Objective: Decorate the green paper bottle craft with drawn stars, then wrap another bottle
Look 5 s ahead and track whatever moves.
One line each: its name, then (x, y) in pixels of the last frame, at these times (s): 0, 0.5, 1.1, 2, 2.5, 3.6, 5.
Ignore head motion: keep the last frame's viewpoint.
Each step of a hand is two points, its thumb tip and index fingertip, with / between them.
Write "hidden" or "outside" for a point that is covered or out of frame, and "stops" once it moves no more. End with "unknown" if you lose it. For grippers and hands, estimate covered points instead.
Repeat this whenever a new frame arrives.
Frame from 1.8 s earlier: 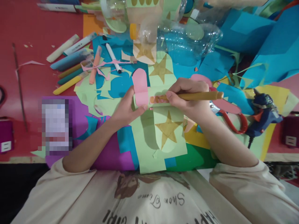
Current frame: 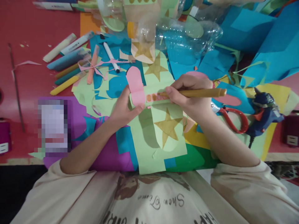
mustard yellow marker: (195, 93) (194, 93) (195, 92) (195, 92) (196, 91) (203, 87) (197, 89)
left hand: (145, 105)/(139, 87) (146, 104)/(139, 86) (144, 105)/(139, 86) (144, 105)/(140, 86) (144, 105)/(140, 86) (144, 105)/(140, 86) (137, 101)/(135, 83)
right hand: (161, 86)/(174, 100) (161, 91)/(174, 102) (162, 86)/(174, 99) (163, 89)/(175, 101) (164, 85)/(178, 99) (168, 81)/(179, 95) (164, 84)/(175, 98)

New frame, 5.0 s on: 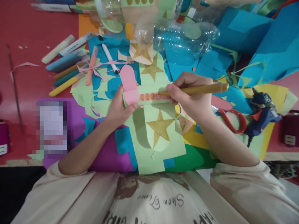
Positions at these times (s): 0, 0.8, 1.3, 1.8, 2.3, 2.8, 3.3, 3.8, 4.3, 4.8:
mustard yellow marker: (194, 90) (192, 91) (193, 91) (193, 91) (194, 90) (194, 90) (195, 90) (204, 86) (198, 88) (197, 88)
right hand: (162, 85)/(173, 99) (162, 90)/(175, 101) (163, 85)/(173, 98) (161, 88)/(176, 101) (162, 84)/(175, 98) (161, 87)/(177, 99) (164, 83)/(176, 95) (165, 80)/(182, 93) (164, 83)/(179, 96) (161, 84)/(177, 97)

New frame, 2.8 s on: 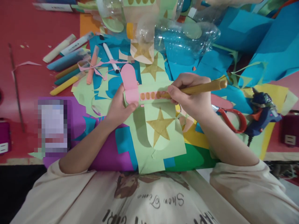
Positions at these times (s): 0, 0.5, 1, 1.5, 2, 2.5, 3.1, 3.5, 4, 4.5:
mustard yellow marker: (194, 90) (196, 89) (204, 85) (198, 87) stops
right hand: (162, 86)/(177, 98) (165, 82)/(176, 94) (166, 79)/(182, 93) (165, 83)/(179, 95) (162, 83)/(178, 96) (164, 85)/(179, 95) (163, 81)/(179, 94) (162, 86)/(179, 97) (166, 78)/(180, 94) (164, 85)/(180, 97)

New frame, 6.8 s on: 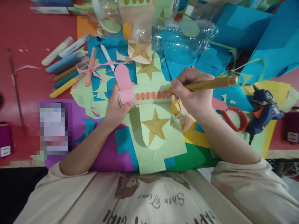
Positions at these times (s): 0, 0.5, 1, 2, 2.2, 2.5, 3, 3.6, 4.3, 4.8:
mustard yellow marker: (202, 85) (200, 86) (203, 84) (208, 80) (206, 82) (203, 85) (202, 84) (204, 83) (203, 84) (206, 82)
right hand: (165, 78)/(180, 93) (162, 84)/(182, 95) (166, 80)/(181, 94) (173, 78)/(186, 91) (173, 77)/(185, 90) (168, 77)/(181, 92) (168, 83)/(181, 95) (170, 76)/(182, 91) (169, 82)/(181, 94) (172, 78)/(184, 92)

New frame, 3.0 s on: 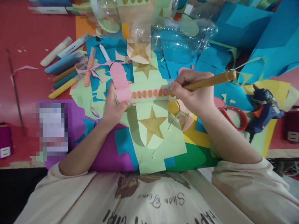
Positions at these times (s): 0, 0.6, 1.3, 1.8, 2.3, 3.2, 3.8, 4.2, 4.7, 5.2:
green paper bottle airplane with stars and pink tail: (152, 94) (152, 94) (152, 94) (152, 94) (152, 94) (168, 93) (169, 102) (168, 103) (167, 103) (166, 106)
mustard yellow marker: (201, 84) (204, 83) (202, 84) (205, 82) (204, 83) (212, 79) (188, 83) (183, 86) (183, 86) (180, 89)
left hand: (129, 99)/(128, 83) (128, 101)/(128, 83) (130, 99)/(129, 84) (129, 100)/(128, 83) (130, 99)/(128, 82) (153, 105)/(146, 90) (157, 105)/(152, 90) (158, 109)/(150, 90) (157, 104)/(152, 90) (158, 107)/(151, 94)
right hand: (167, 83)/(181, 95) (170, 76)/(182, 91) (168, 82)/(180, 94) (171, 78)/(183, 92) (172, 82)/(182, 95) (172, 77)/(184, 84) (153, 78)/(172, 92) (150, 85)/(167, 94) (151, 83)/(167, 94) (147, 92)/(167, 97)

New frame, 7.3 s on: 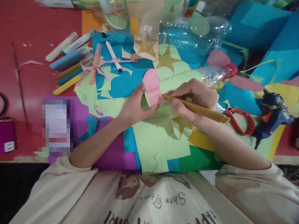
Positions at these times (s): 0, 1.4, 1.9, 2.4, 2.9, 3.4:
green paper bottle airplane with stars and pink tail: (178, 85) (178, 86) (178, 87) (178, 85) (175, 108) (174, 107)
mustard yellow marker: (195, 108) (187, 115) (183, 118) (199, 109) (199, 97) (193, 96)
left hand: (158, 105)/(154, 88) (157, 105)/(155, 90) (157, 108)/(153, 88) (157, 107)/(154, 87) (158, 113)/(158, 93) (159, 111)/(155, 92)
right hand: (170, 101)/(175, 104) (166, 106)/(168, 112) (163, 110)/(165, 116) (168, 105)/(171, 109) (165, 88)/(180, 103) (161, 87)/(177, 102)

